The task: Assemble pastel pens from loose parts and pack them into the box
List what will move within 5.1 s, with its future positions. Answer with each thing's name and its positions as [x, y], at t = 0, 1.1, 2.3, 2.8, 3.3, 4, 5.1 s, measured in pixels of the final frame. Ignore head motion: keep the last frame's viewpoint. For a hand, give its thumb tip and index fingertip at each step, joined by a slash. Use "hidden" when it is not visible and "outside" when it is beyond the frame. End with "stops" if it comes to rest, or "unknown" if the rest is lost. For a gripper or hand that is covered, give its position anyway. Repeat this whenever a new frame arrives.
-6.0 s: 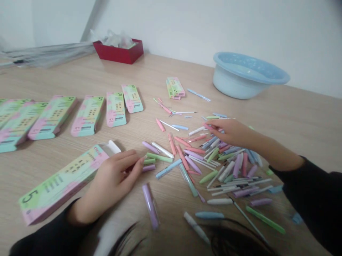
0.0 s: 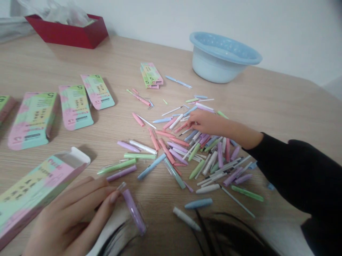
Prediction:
small pink pen plunger: [181, 129] [133, 255] hidden hidden hidden outside [221, 222]
small clear pen mechanism part: [121, 188] [132, 240] outside outside outside outside hidden
left hand: [109, 198]/[130, 191] outside outside outside outside outside [160, 144]/[163, 146]
right hand: [192, 126]/[189, 130] [158, 246]/outside unknown

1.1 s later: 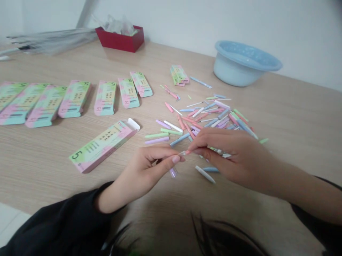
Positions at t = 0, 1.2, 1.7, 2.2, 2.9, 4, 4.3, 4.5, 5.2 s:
small pink pen plunger: [188, 151] [219, 177] [221, 175] [219, 174] [207, 179] [230, 167] [233, 164] [226, 174] [202, 144]
small clear pen mechanism part: [182, 154] [204, 176] [202, 177] [202, 176] [199, 178] hidden hidden [220, 176] [189, 154]
left hand: [181, 158]/[182, 171] [205, 182]/[201, 195] [203, 183]/[201, 196] [203, 182]/[200, 195] [199, 181]/[197, 195] [187, 123]/[188, 125] [213, 135]/[207, 136] [232, 184]/[221, 191] [194, 157]/[189, 171]
right hand: [200, 149]/[190, 160] [223, 174]/[225, 174] [220, 171]/[223, 173] [218, 169]/[223, 173] [211, 184]/[210, 186] [226, 175]/[224, 177] [234, 167]/[231, 166] [229, 174]/[227, 178] [207, 146]/[201, 146]

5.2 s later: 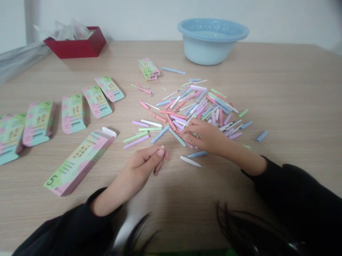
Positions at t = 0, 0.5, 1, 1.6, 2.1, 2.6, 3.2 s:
small clear pen mechanism part: [162, 148] [169, 155] [177, 162] [177, 163] [179, 163] [186, 169] [195, 176]
slim pink pen plunger: hidden [179, 127] [194, 145] [182, 157] [183, 159] [177, 169] [200, 172]
left hand: [167, 150]/[167, 165] [170, 157]/[175, 165] [178, 167]/[183, 177] [179, 168]/[183, 178] [180, 169]/[184, 179] [180, 174]/[172, 191] [167, 135]/[157, 148]
right hand: [187, 134]/[182, 136] [181, 129]/[181, 131] [191, 147]/[188, 144] [185, 153]/[180, 154] [185, 155]/[181, 156] [179, 168]/[175, 176] [202, 170]/[203, 180]

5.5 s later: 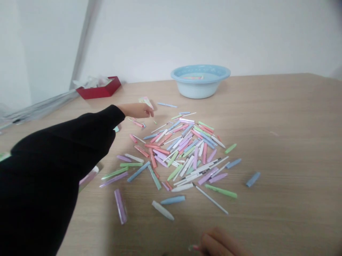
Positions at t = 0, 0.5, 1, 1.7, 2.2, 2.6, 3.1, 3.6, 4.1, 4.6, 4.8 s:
pink pen barrel with clip: [138, 124] [139, 126] [140, 132] [119, 226] [90, 245] [92, 227] [91, 229] [97, 239] [112, 241] [109, 203] [82, 198]
small clear pen mechanism part: hidden hidden [190, 217] [126, 224] hidden hidden hidden hidden hidden hidden hidden
slim pink pen plunger: hidden hidden [195, 216] [134, 222] hidden hidden hidden hidden hidden hidden hidden
left hand: [149, 116]/[153, 119] [139, 128]/[140, 124] [141, 134]/[144, 139] [108, 242]/outside [93, 249]/outside [85, 241]/[95, 255] [83, 241]/[93, 255] outside [112, 240]/[123, 242] [104, 210]/[111, 221] [82, 201]/[90, 211]

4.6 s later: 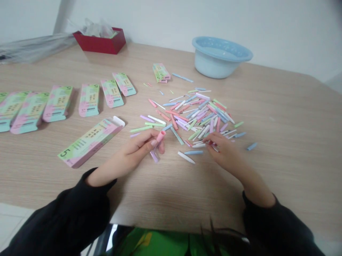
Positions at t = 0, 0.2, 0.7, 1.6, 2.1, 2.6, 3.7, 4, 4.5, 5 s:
pink pen barrel with clip: [160, 138] [138, 130] [136, 146] [134, 148] [132, 152] [131, 146] [160, 157] [165, 161] [166, 163] [163, 172]
white pen refill: [160, 106] [160, 106] [160, 106] [160, 106] [160, 106] [154, 104] [171, 145] [179, 147] [185, 162] [175, 166]
left hand: [160, 139]/[162, 150] [141, 132]/[144, 141] [136, 149]/[138, 159] [135, 152]/[138, 156] [132, 155]/[135, 159] [131, 148]/[135, 153] [162, 161]/[164, 174] [167, 164]/[175, 166] [167, 167]/[177, 168] [172, 171]/[177, 182]
right hand: [210, 143]/[204, 143] [208, 137]/[202, 138] [180, 114]/[177, 115] [181, 108]/[177, 110] [177, 105]/[172, 105] [155, 107]/[160, 107] [167, 145]/[166, 153] [177, 145]/[185, 165] [187, 164]/[176, 174] [170, 168]/[170, 183]

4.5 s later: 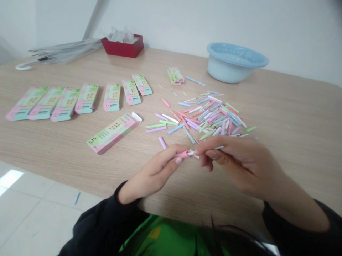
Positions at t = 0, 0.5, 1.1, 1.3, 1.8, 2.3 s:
pink pen barrel with clip: [183, 154] [180, 163] hidden hidden hidden hidden
white pen refill: [205, 150] [192, 157] [166, 148] [178, 154] [174, 123] [169, 131]
left hand: [184, 157]/[193, 160] [188, 162]/[192, 173] [169, 153]/[163, 169] [178, 158]/[171, 176] [177, 129]/[166, 143] [169, 134]/[161, 149]
right hand: [207, 153]/[196, 160] [188, 158]/[187, 171] [211, 149]/[207, 147] [210, 151]/[206, 150] [231, 138]/[234, 130] [265, 142]/[272, 139]

